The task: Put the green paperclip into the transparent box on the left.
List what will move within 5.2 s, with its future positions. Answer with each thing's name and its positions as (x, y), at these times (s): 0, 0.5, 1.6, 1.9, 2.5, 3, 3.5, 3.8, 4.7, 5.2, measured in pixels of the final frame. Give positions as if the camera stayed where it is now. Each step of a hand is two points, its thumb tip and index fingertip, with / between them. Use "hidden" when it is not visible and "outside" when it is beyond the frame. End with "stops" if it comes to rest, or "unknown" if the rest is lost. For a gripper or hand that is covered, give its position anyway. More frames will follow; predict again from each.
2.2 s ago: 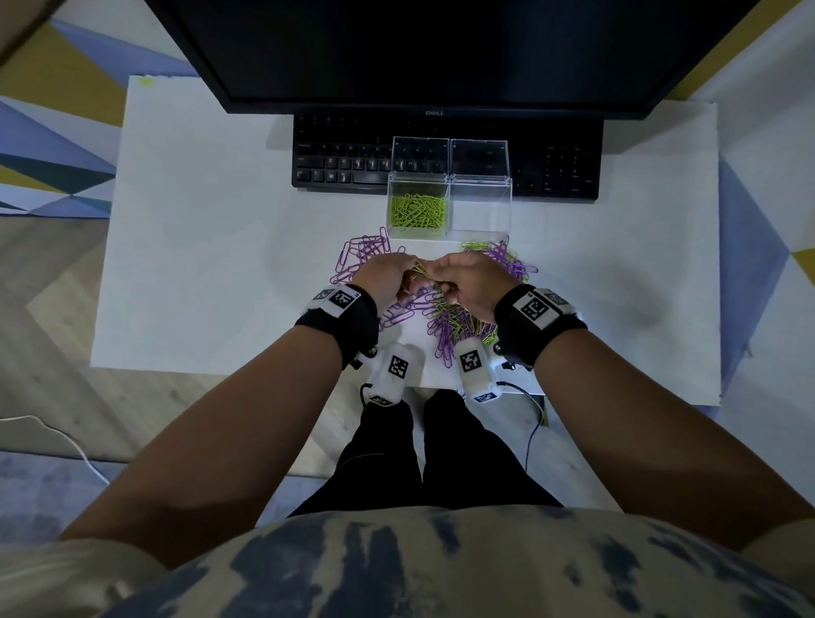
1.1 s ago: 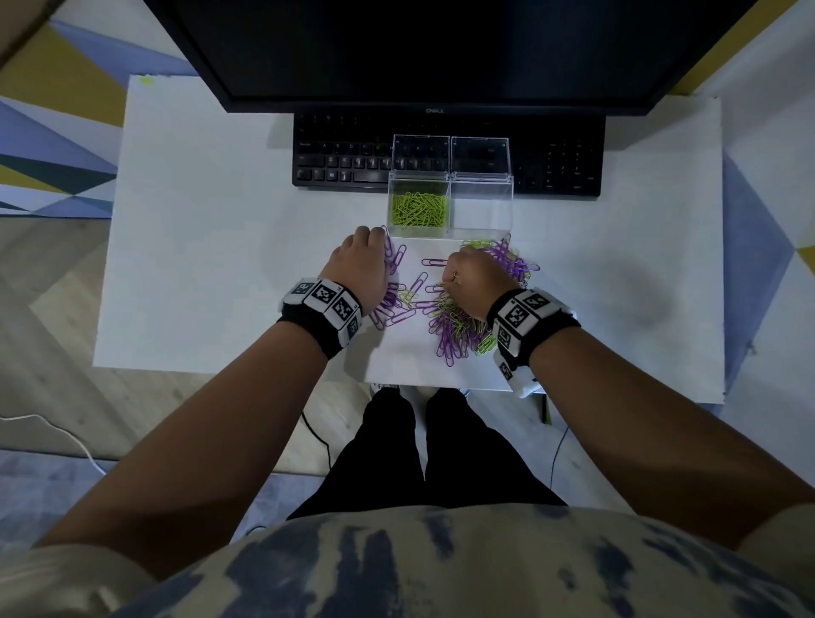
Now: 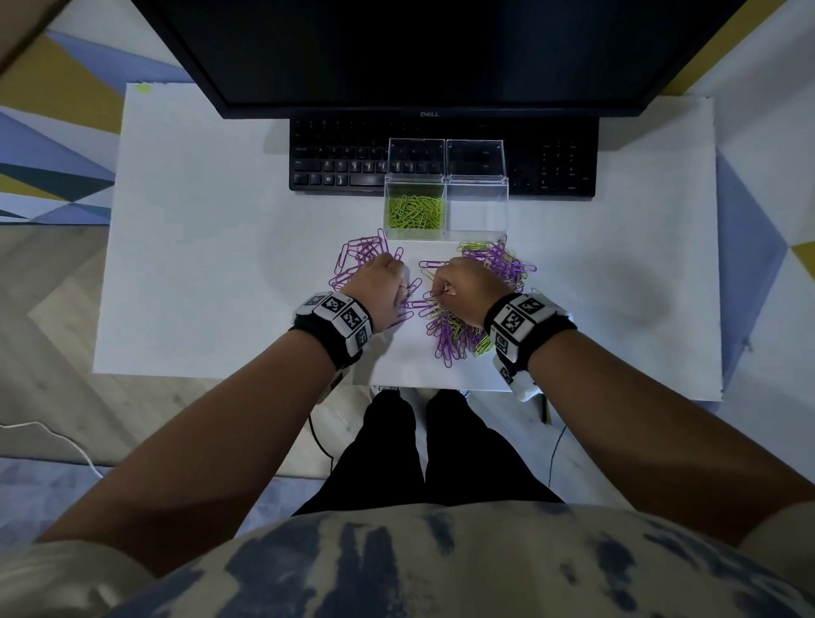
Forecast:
small bunch of green paperclips: (442, 288) (442, 285) (450, 289) (453, 290) (474, 250) (417, 201) hidden hidden hidden hidden
left hand: (395, 289)/(400, 287) (379, 266)/(400, 271) (398, 257)/(406, 255) (424, 260)/(427, 267) (423, 267)/(416, 255) (383, 222)/(383, 224) (408, 214)/(426, 188) (432, 280)/(433, 273) (429, 305)/(425, 296) (414, 300)/(417, 295)
right hand: (444, 293)/(437, 296) (444, 289)/(437, 293) (440, 310)/(447, 296) (452, 294)/(451, 300) (464, 235)/(449, 230) (435, 204)/(409, 192) (480, 297)/(465, 298) (473, 320)/(469, 315) (445, 311)/(461, 306) (455, 305)/(459, 299)

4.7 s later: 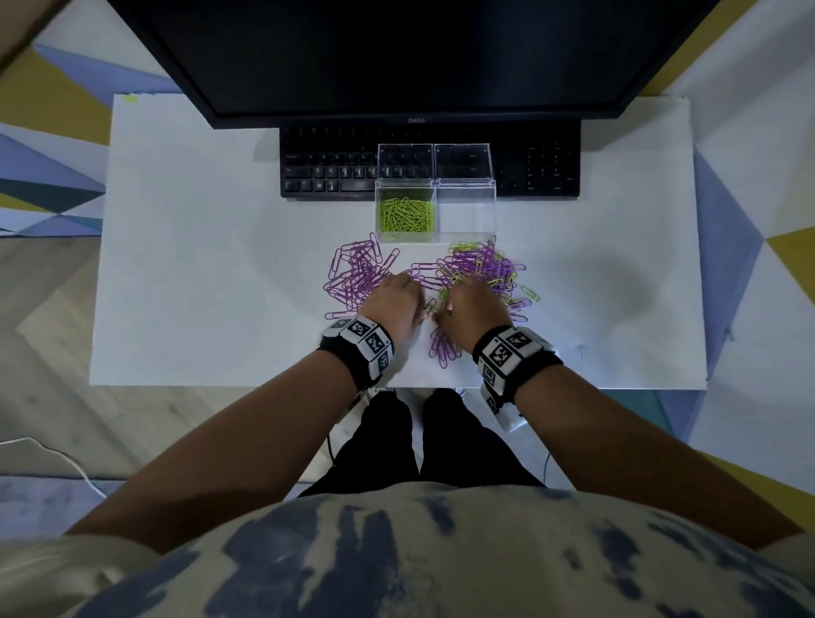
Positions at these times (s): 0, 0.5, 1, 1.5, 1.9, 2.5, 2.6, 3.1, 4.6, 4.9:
small bunch of green paperclips: hidden hidden (470, 293) (480, 287) (488, 283) (500, 276) (500, 278) (460, 279) (484, 275) (492, 232)
left hand: (422, 307)/(418, 297) (408, 302)/(410, 297) (398, 282)/(404, 289) (402, 299)/(405, 298) (384, 291)/(381, 286) (415, 300)/(410, 287) (414, 294)/(410, 284) (406, 268)/(404, 278) (437, 288)/(433, 280) (434, 290)/(433, 282)
right hand: (438, 311)/(453, 306) (447, 305)/(452, 300) (468, 279)/(454, 285) (436, 304)/(439, 297) (435, 292)/(441, 299) (502, 267)/(484, 265) (488, 263)/(480, 270) (456, 287)/(456, 286) (470, 277)/(476, 282) (469, 246)/(473, 251)

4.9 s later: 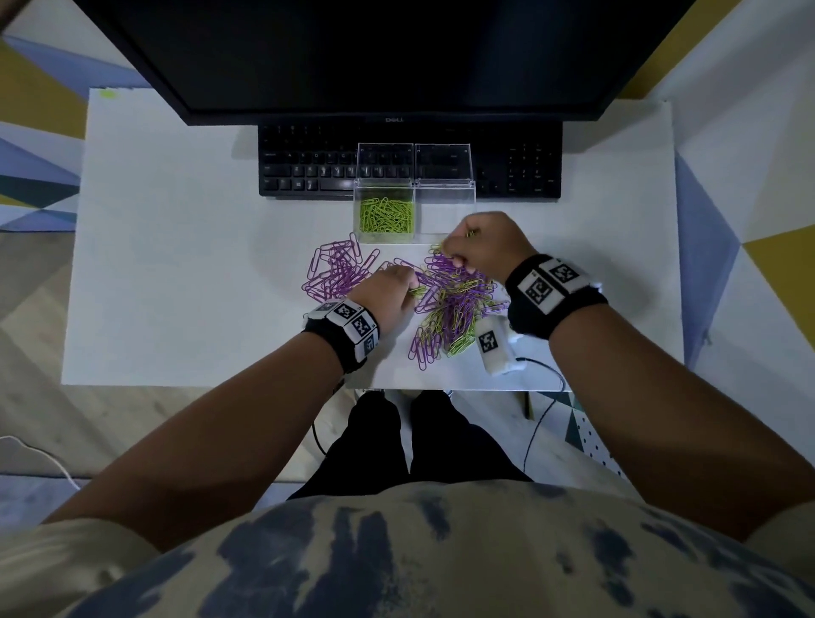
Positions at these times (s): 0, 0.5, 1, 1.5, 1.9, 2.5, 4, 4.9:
small bunch of green paperclips: (470, 233) (370, 205) hidden hidden hidden hidden hidden hidden
left hand: (413, 291)/(413, 283) (403, 294)/(395, 294) (384, 238)/(382, 239) (384, 197)/(395, 183) (416, 283)/(422, 274) (412, 272)/(421, 268) (409, 258)/(415, 261) (432, 270)/(427, 261)
right hand: (446, 247)/(451, 252) (384, 203)/(369, 206) (448, 232)/(437, 235) (446, 307)/(433, 307) (451, 291)/(443, 292) (458, 258)/(446, 241) (461, 255)/(453, 264) (495, 255)/(496, 260)

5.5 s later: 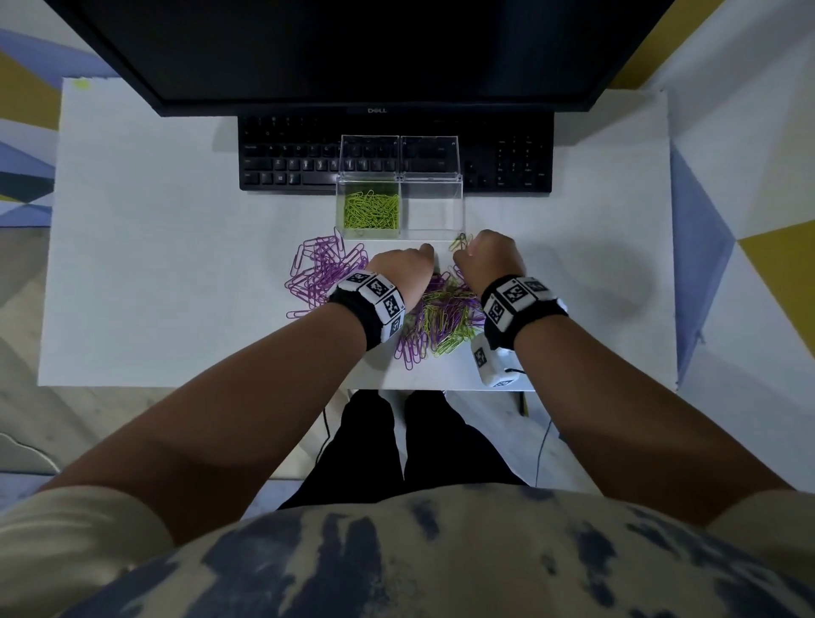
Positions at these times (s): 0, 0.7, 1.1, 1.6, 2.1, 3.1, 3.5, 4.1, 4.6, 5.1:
small bunch of green paperclips: hidden hidden (477, 245) (514, 258) hidden hidden hidden hidden hidden (499, 264)
left hand: (412, 271)/(417, 260) (411, 253)/(405, 257) (388, 265)/(413, 263) (410, 266)/(417, 259) (423, 261)/(418, 269) (461, 259)/(476, 255) (457, 260)/(463, 249) (445, 263)/(442, 255) (438, 268)/(438, 255) (422, 213)/(419, 220)
right hand: (459, 252)/(470, 256) (470, 243)/(465, 234) (471, 245)/(471, 252) (505, 246)/(498, 249) (476, 252)/(483, 257) (495, 266)/(507, 267) (487, 258)/(500, 263) (505, 252)/(502, 263) (481, 262)/(491, 254) (487, 250)/(486, 260)

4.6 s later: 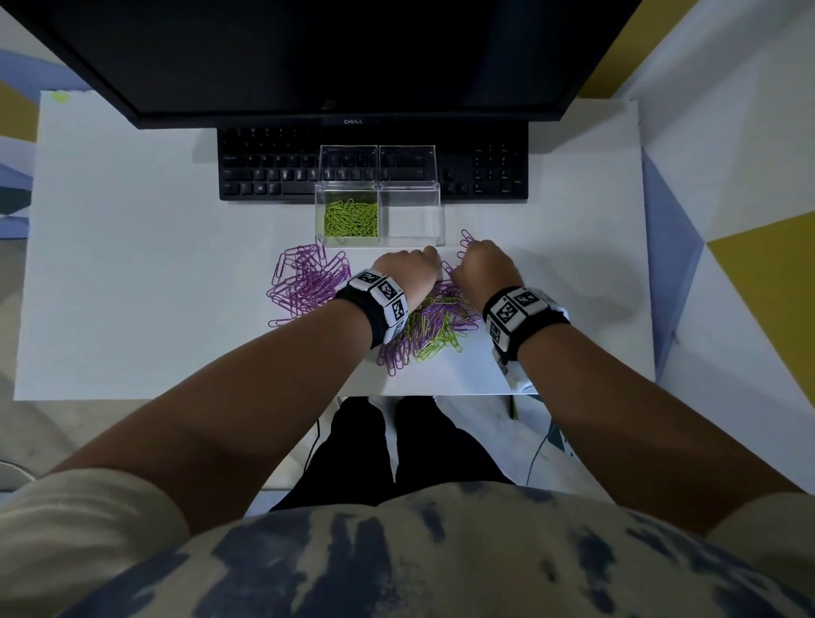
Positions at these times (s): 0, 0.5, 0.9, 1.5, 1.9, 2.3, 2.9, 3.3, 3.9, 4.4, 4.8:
small bunch of green paperclips: hidden (477, 269) (453, 229) (331, 221) hidden hidden hidden hidden hidden hidden hidden
left hand: (418, 274)/(418, 261) (399, 221)/(397, 228) (357, 215)/(352, 204) (384, 302)/(390, 294) (367, 303)/(370, 289) (397, 278)/(394, 270) (395, 279)/(400, 277) (380, 288)/(392, 254) (407, 261)/(413, 264) (408, 283)/(410, 284) (416, 274)/(411, 271)
right hand: (461, 268)/(471, 259) (466, 256)/(465, 266) (444, 215)/(434, 217) (346, 211)/(333, 219) (400, 220)/(388, 225) (426, 279)/(427, 282) (427, 279)/(431, 267) (476, 260)/(471, 254) (472, 268)/(473, 272) (457, 273)/(465, 281) (468, 270)/(470, 274)

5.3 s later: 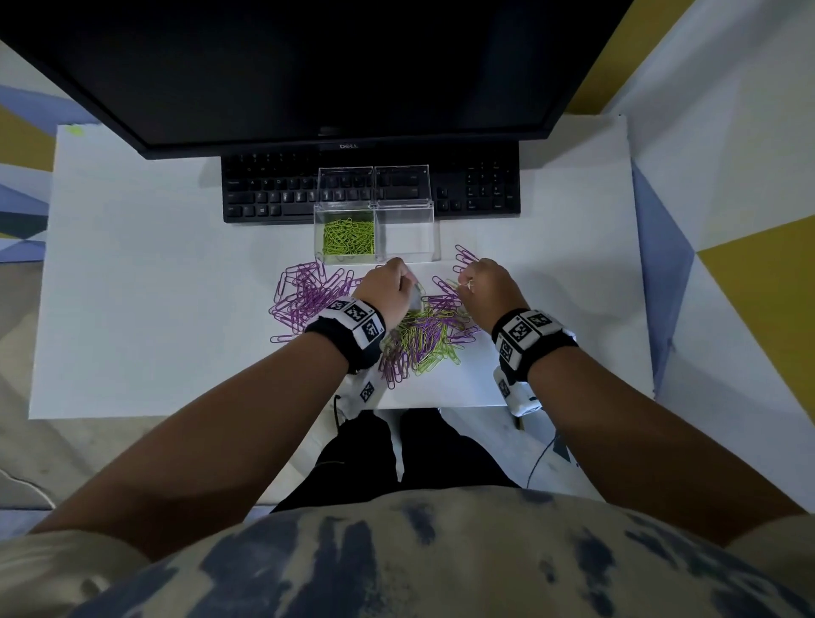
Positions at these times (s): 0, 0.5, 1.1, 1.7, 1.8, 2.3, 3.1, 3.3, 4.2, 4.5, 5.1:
small bunch of green paperclips: hidden hidden (403, 296) hidden hidden hidden (445, 302) (438, 300) (404, 290) (387, 289) (404, 304)
left hand: (408, 273)/(412, 282) (414, 291)/(413, 282) (399, 286)/(416, 290) (415, 294)/(411, 289) (420, 289)/(418, 285) (432, 289)/(437, 269) (439, 281)/(446, 294) (458, 306)/(457, 308) (408, 282)/(409, 282) (383, 289)/(401, 282) (409, 307)/(409, 306)
right hand: (466, 285)/(465, 282) (458, 281)/(464, 285) (452, 293)/(455, 298) (479, 278)/(480, 276) (486, 278)/(483, 273) (476, 315)/(474, 308) (498, 297)/(487, 298) (497, 305)/(502, 312) (489, 316)/(488, 318) (483, 305)/(480, 299) (485, 289)/(468, 284)

